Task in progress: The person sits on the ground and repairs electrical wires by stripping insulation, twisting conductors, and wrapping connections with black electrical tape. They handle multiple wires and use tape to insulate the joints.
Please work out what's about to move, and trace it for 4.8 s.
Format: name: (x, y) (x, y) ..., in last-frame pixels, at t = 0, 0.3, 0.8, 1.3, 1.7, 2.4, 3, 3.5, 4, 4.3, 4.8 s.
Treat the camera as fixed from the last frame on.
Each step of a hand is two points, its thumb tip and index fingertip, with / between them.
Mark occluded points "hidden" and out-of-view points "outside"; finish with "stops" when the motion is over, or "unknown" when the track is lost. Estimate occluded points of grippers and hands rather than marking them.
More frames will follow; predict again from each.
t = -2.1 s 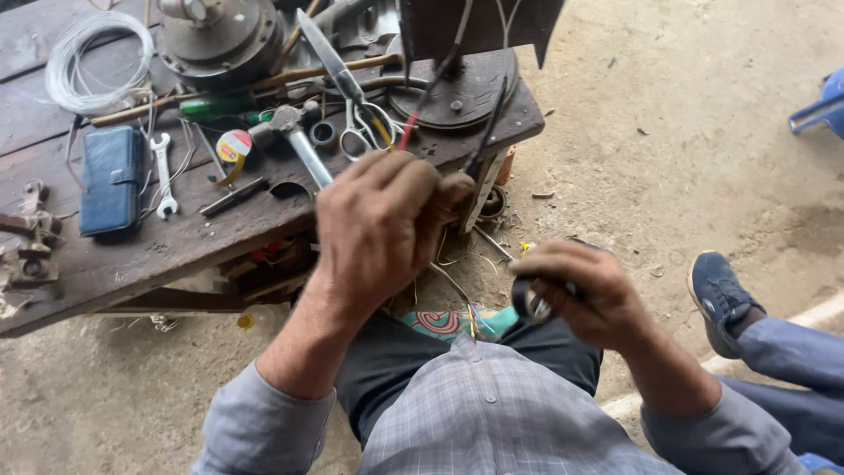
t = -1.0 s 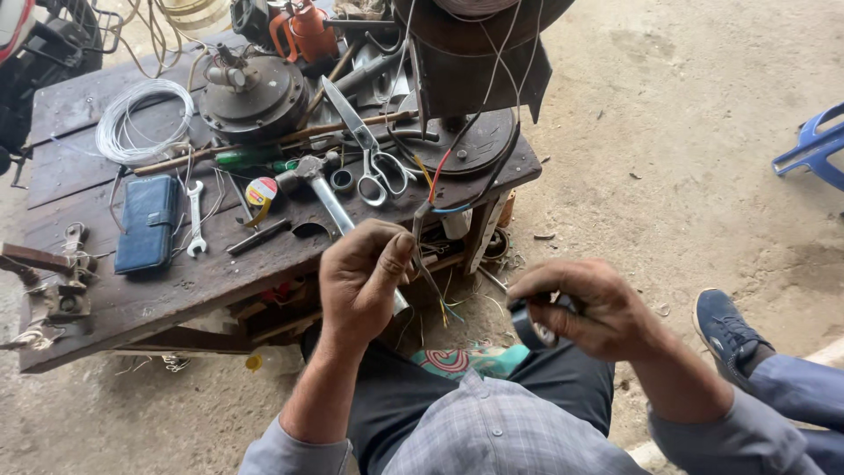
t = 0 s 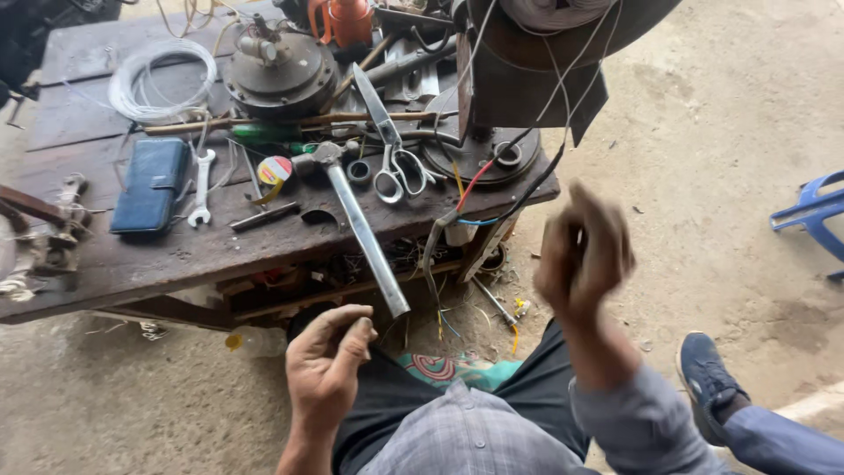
left hand: (370, 321)/(373, 305) (447, 319)/(450, 307) (406, 293)/(422, 309) (440, 291)/(435, 301) (470, 319)/(463, 327) (345, 359)/(343, 363) (288, 363)/(287, 360) (318, 293)/(320, 265) (355, 265)/(346, 213) (344, 249)/(350, 231) (381, 263)/(387, 255)
right hand: (572, 193)/(581, 161) (520, 209)/(532, 139) (476, 348)/(464, 333) (494, 310)/(545, 237) (518, 288)/(534, 244) (484, 267)/(493, 264) (454, 296)/(474, 281) (401, 357)/(430, 349) (413, 383)/(441, 359) (445, 403)/(445, 366) (626, 214)/(625, 180)

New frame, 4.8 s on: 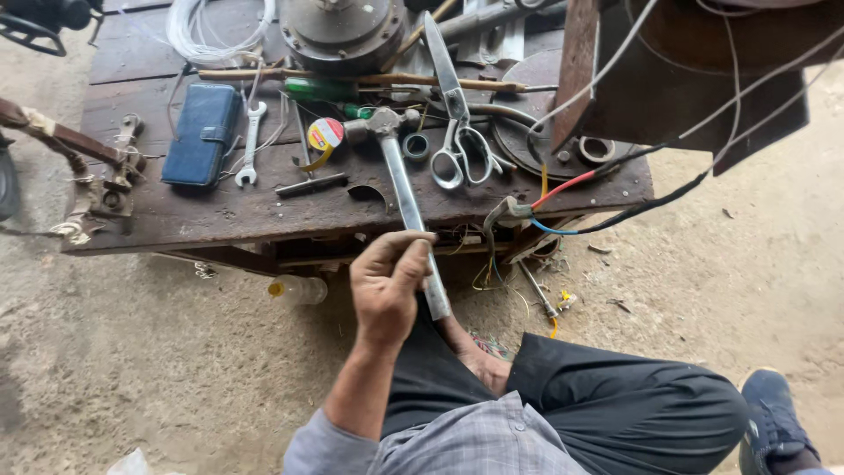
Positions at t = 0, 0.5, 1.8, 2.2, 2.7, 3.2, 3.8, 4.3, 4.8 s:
black tape strip with yellow backing: (368, 194) (368, 194) (384, 198) (380, 192) (387, 214) (405, 214) (596, 339) (601, 312) (591, 308)
left hand: (420, 249)/(428, 240) (397, 226)/(380, 216) (398, 223)/(381, 195) (389, 205)/(382, 178) (384, 236)/(375, 233) (399, 228)/(385, 225) (511, 296)/(517, 276) (565, 313)/(568, 304) (555, 313)/(559, 320)
right hand: (710, 226)/(718, 186) (602, 324)/(606, 302) (498, 361)/(491, 321) (467, 364)/(460, 329) (506, 318)/(486, 294) (565, 273)/(555, 246) (567, 307)/(556, 289) (588, 311)/(583, 303) (583, 315)/(578, 308)

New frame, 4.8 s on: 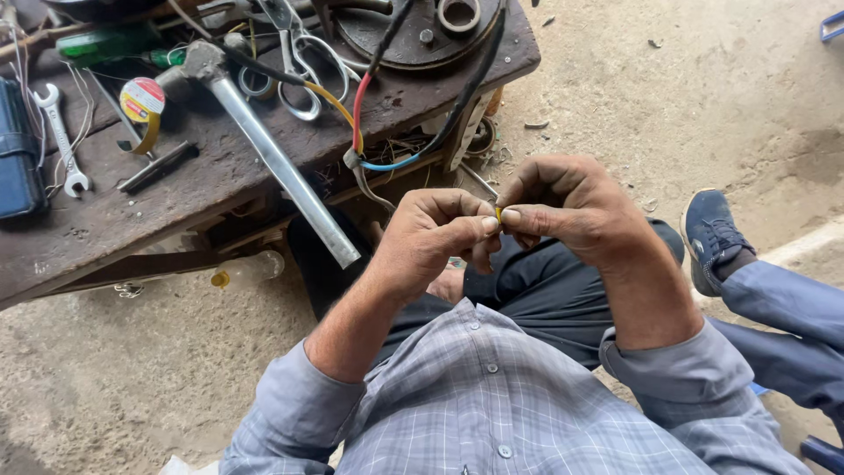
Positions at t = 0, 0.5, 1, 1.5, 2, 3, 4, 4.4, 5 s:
black tape strip with yellow backing: (498, 215) (496, 229) (500, 233) (503, 229) (509, 225) (516, 209) (523, 211) (526, 206) (526, 204)
left hand: (487, 222)/(494, 227) (487, 232)/(493, 237) (492, 237)/(495, 247) (494, 233)/(500, 240) (500, 228)/(506, 235) (507, 210)/(516, 219) (510, 205)/(518, 215) (515, 204)/(526, 212) (516, 203)/(527, 207)
right hand: (513, 215)/(508, 208) (513, 225)/(509, 219) (513, 230)/(511, 225) (518, 223)/(517, 220) (523, 217)/(522, 215) (532, 200)/(535, 196) (534, 198)/(536, 191) (540, 196)/(541, 189) (543, 198)/(542, 189)

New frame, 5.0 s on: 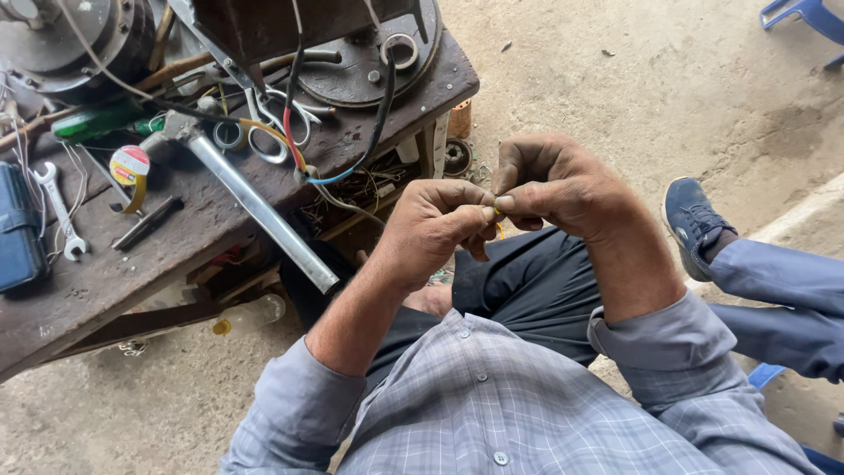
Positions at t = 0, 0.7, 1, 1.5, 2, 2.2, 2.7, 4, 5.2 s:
black tape strip with yellow backing: (496, 211) (493, 205) (497, 207) (507, 206) (503, 206) (503, 205) (503, 202) (486, 198) (485, 189)
left hand: (487, 211)/(499, 214) (484, 206)/(495, 209) (487, 206)/(498, 208) (497, 208)/(507, 211) (495, 211)/(506, 211) (496, 211)/(507, 213) (495, 207)/(504, 207) (473, 210)/(472, 206) (467, 199)/(472, 196)
right hand: (510, 203)/(509, 196) (508, 198)/(505, 194) (510, 198)/(509, 193) (524, 195)/(520, 190) (522, 200)/(521, 193) (520, 203)/(520, 195) (516, 205)/(518, 191) (502, 198)/(491, 200) (506, 191)/(509, 184)

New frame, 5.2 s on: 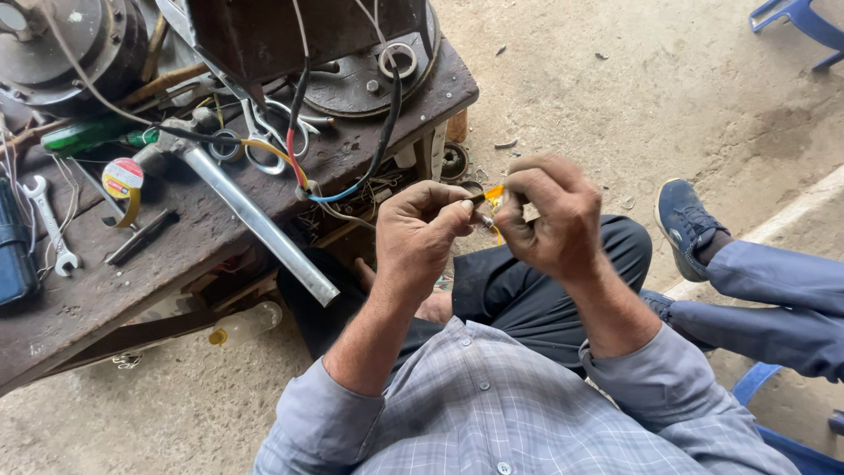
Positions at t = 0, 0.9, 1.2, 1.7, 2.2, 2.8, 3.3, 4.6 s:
black tape strip with yellow backing: (485, 197) (472, 199) (481, 200) (477, 197) (452, 193) (481, 211) (483, 208) (455, 218)
left hand: (467, 206)/(472, 203) (458, 214)/(462, 202) (473, 222)/(470, 197) (473, 212)/(474, 200) (443, 209)/(444, 204) (468, 222)/(473, 215) (491, 233)/(482, 206) (441, 236)/(443, 227)
right hand: (507, 199)/(510, 192) (480, 199)/(483, 190) (488, 203)/(494, 193) (490, 201)/(493, 192) (606, 130)/(608, 133) (501, 216)/(496, 198) (496, 203)/(502, 194) (497, 212)/(458, 216)

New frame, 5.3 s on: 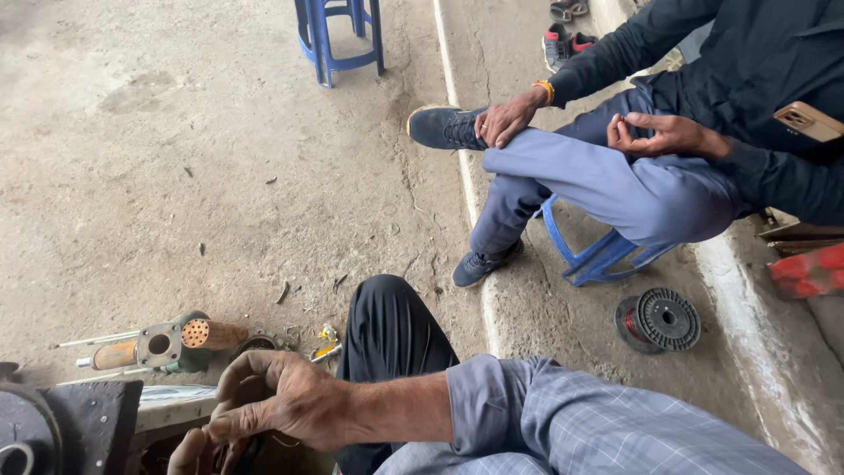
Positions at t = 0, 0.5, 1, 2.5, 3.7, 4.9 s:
black tape strip with yellow backing: hidden hidden (249, 407) (347, 386) (329, 413) outside
left hand: (207, 407)/(198, 401) (217, 395)/(208, 388) (251, 360)/(243, 353) (363, 430)/(355, 422) (319, 436)/(316, 425) outside
right hand: (224, 421)/(228, 408) (262, 437)/(272, 457) (254, 410)/(237, 419) (346, 349)/(327, 364) (339, 443)/(282, 426) outside

